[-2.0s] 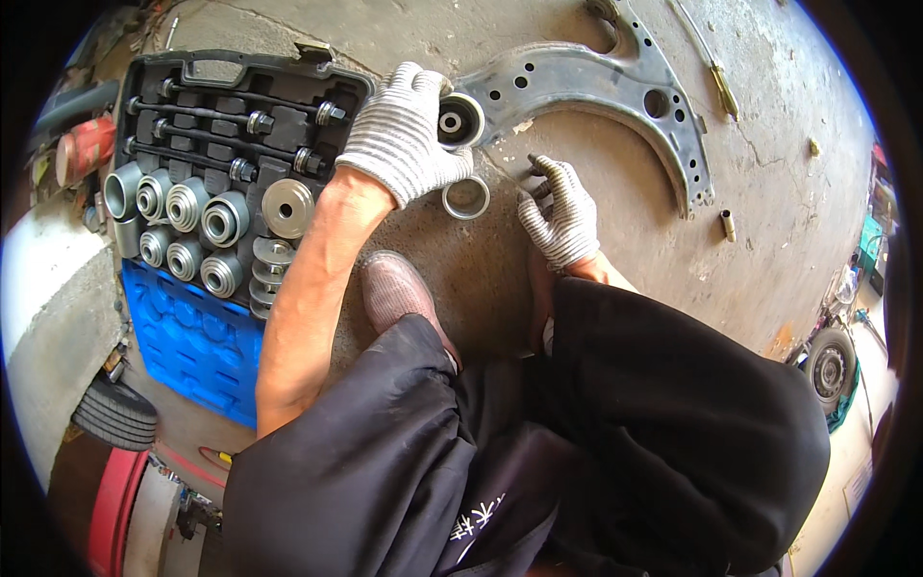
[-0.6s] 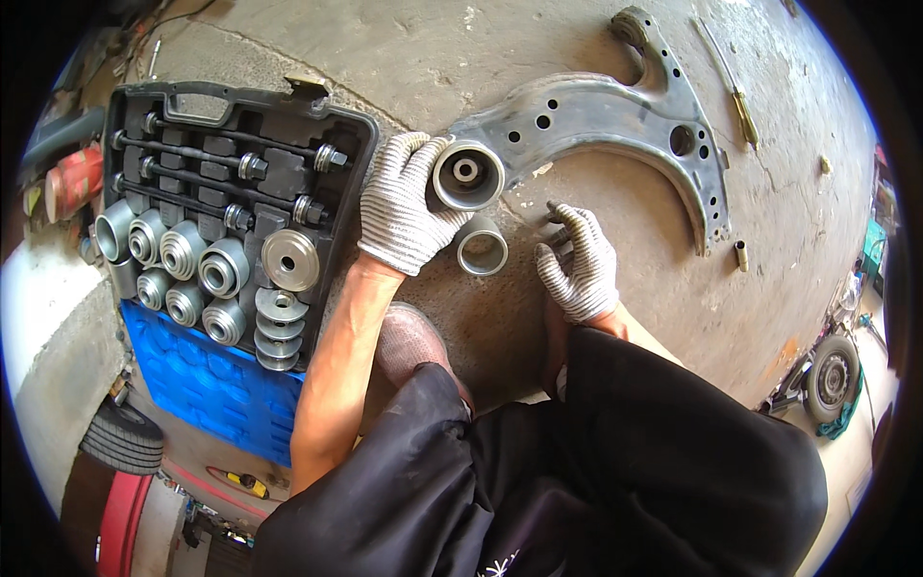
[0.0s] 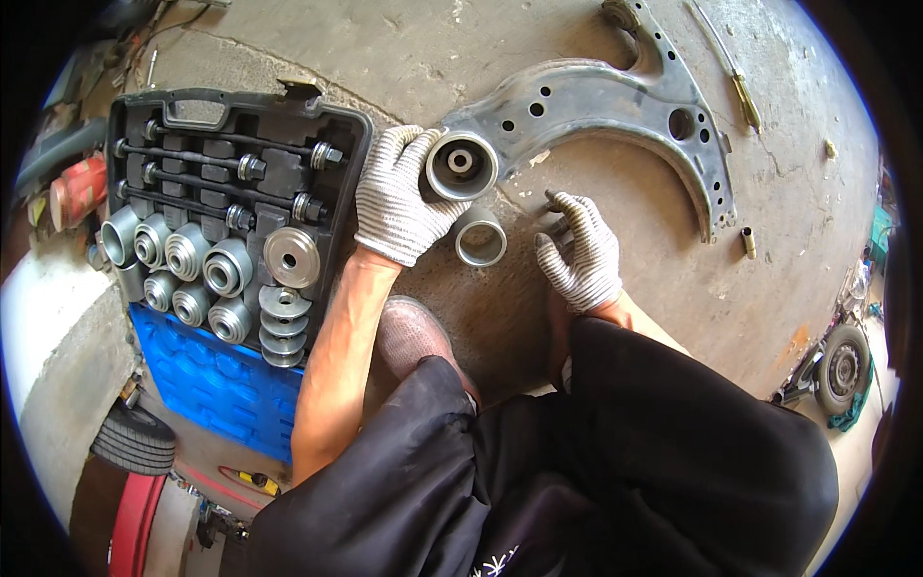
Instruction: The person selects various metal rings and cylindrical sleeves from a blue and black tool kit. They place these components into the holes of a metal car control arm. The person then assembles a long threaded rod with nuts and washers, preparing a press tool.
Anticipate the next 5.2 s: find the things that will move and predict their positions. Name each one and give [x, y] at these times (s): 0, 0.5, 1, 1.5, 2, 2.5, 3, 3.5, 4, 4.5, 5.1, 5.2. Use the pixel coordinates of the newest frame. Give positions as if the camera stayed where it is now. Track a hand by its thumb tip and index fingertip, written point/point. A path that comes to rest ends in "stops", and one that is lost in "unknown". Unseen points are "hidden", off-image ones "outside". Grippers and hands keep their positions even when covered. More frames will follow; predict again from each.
left hand: [463, 189]/[438, 139] [470, 184]/[443, 136] [441, 209]/[409, 155] [386, 262]/[375, 233] [393, 229]/[374, 203] [425, 253]/[409, 233] [450, 241]/[440, 226] [453, 253]/[440, 235] [463, 256]/[443, 236] [491, 258]/[454, 231] [485, 258]/[451, 229] [459, 262]/[428, 238]
right hand: [542, 241]/[550, 196] [543, 238]/[551, 194] [539, 240]/[547, 196] [483, 267]/[492, 213] [472, 266]/[486, 206] [491, 271]/[502, 201] [500, 254]/[497, 189] [566, 213]/[542, 153] [577, 146]/[505, 74] [544, 153]/[487, 83] [551, 144]/[486, 82] [558, 142]/[485, 83]

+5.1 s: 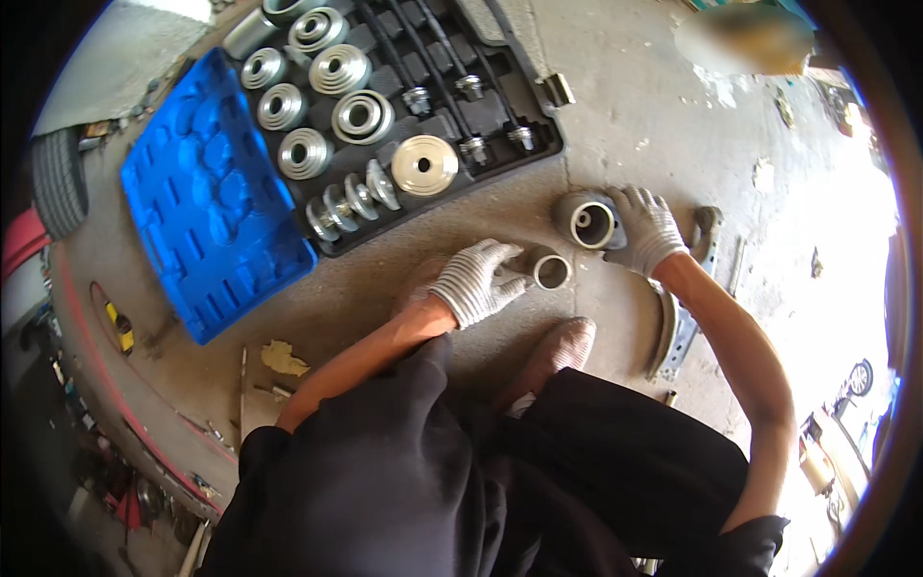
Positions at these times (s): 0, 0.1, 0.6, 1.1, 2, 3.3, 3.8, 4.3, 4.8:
left hand: [525, 285]/[516, 250] [512, 273]/[505, 242] [432, 232]/[424, 211] [371, 218]/[351, 179] [409, 237]/[393, 188] [491, 231]/[493, 202] [495, 233]/[497, 205] [505, 206]/[502, 172] [507, 190]/[494, 129]
right hand: [609, 252]/[608, 188] [614, 253]/[609, 188] [615, 252]/[614, 191] [617, 254]/[618, 193] [627, 267]/[636, 202] [496, 101]/[505, 92] [477, 79]/[494, 80] [467, 75]/[478, 80] [481, 66]/[487, 86]

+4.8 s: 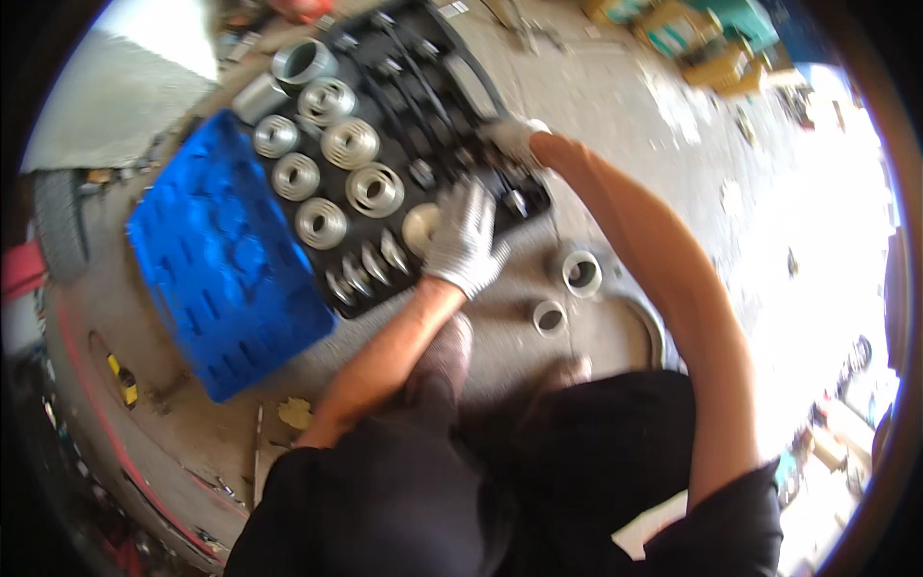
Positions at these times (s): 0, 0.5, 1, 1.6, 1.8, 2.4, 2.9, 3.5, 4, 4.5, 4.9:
long black threaded rod: [425, 89] [425, 89] [425, 89] [415, 90] [419, 85] [418, 89] [423, 89] [527, 183] [545, 273] [534, 310] [525, 321]
black nut with silver washer: [464, 159] [464, 159] [464, 159] hidden hidden hidden hidden hidden [576, 357] [574, 357] [572, 364]
left hand: [502, 249]/[487, 194] [494, 245]/[482, 192] [499, 246]/[483, 194] [499, 249]/[483, 197] [502, 250]/[484, 195] [502, 250]/[485, 193] [505, 246]/[488, 192] [456, 107]/[498, 119] [469, 156]/[560, 184] [485, 203]/[476, 255] [448, 210]/[439, 256]
right hand: [471, 135]/[478, 154] [467, 132]/[472, 152] [473, 128]/[481, 154] [449, 149]/[474, 144] [442, 163]/[470, 153] [458, 156]/[472, 151] [440, 139]/[461, 134] [593, 283]/[589, 289] [576, 357]/[570, 357] [610, 349]/[578, 351] [604, 367]/[580, 362]

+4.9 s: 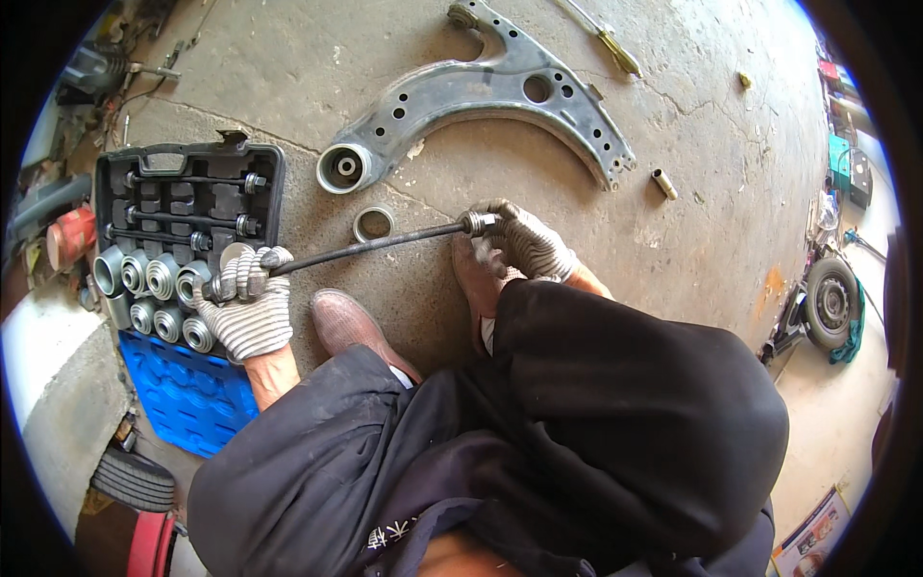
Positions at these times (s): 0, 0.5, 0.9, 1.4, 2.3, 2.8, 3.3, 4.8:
long black threaded rod: [361, 248] [355, 248] [349, 249] [344, 254] [340, 255] [336, 253] [347, 248] [350, 242]
black nut with silver washer: [479, 224] [473, 220] [475, 220] [477, 220] [480, 221] [476, 214] [488, 218] [496, 203]
left hand: [196, 269]/[219, 302] [190, 276]/[211, 310] [189, 280]/[212, 312] [190, 280]/[214, 314] [189, 275]/[221, 314] [184, 280]/[217, 320] [186, 283]/[217, 321] [196, 276]/[240, 296]
right hand: [497, 206]/[472, 221] [487, 188]/[473, 208] [486, 187]/[478, 218] [490, 198]/[474, 216] [494, 191]/[486, 224] [490, 185]/[478, 206] [492, 180]/[477, 203] [515, 189]/[484, 189]

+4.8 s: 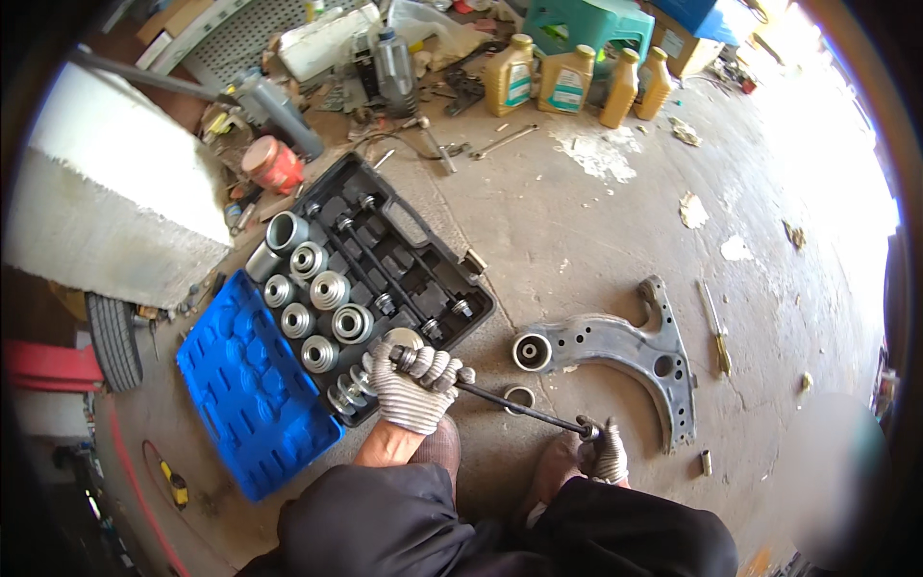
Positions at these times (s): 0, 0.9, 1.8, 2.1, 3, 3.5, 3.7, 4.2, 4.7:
long black threaded rod: [500, 401] [508, 389] [482, 395] [482, 394] [481, 400] stops
black nut with silver washer: [591, 431] [603, 430] [529, 416] stops
left hand: [387, 331]/[404, 373] [401, 327]/[407, 362] [380, 330]/[382, 370] [388, 325]/[422, 335] [378, 325]/[412, 345] [383, 326]/[419, 344] stops
right hand: [606, 428]/[583, 418] [621, 412]/[596, 411] [571, 434]/[569, 409] [554, 441]/[558, 416] [557, 445]/[556, 444] [554, 452]/[556, 450] [554, 451]/[553, 451] [552, 452]/[554, 450] [548, 459]/[550, 457]

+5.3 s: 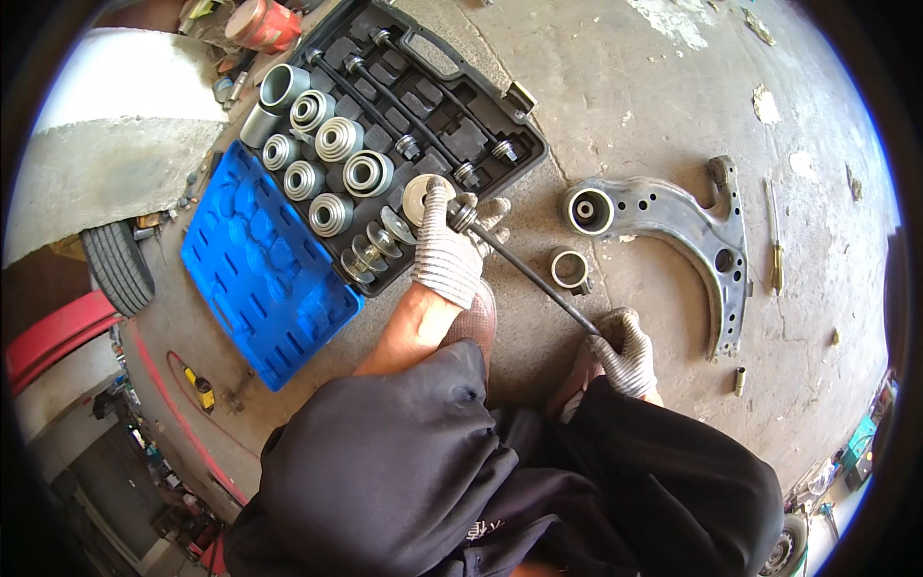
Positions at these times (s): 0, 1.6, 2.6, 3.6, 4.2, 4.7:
long black threaded rod: [526, 271] [611, 207] [607, 151] [394, 291] [387, 291] [366, 302]
left hand: [422, 179]/[466, 197] [802, 268]/[774, 216] outside [252, 260]/[270, 255] [251, 288]/[266, 278] [238, 313]/[250, 301]
right hand: [595, 337]/[595, 335] [610, 210]/[608, 196] [664, 226]/[658, 179] [570, 287]/[575, 251] [452, 263]/[454, 236] [422, 256]/[427, 232]

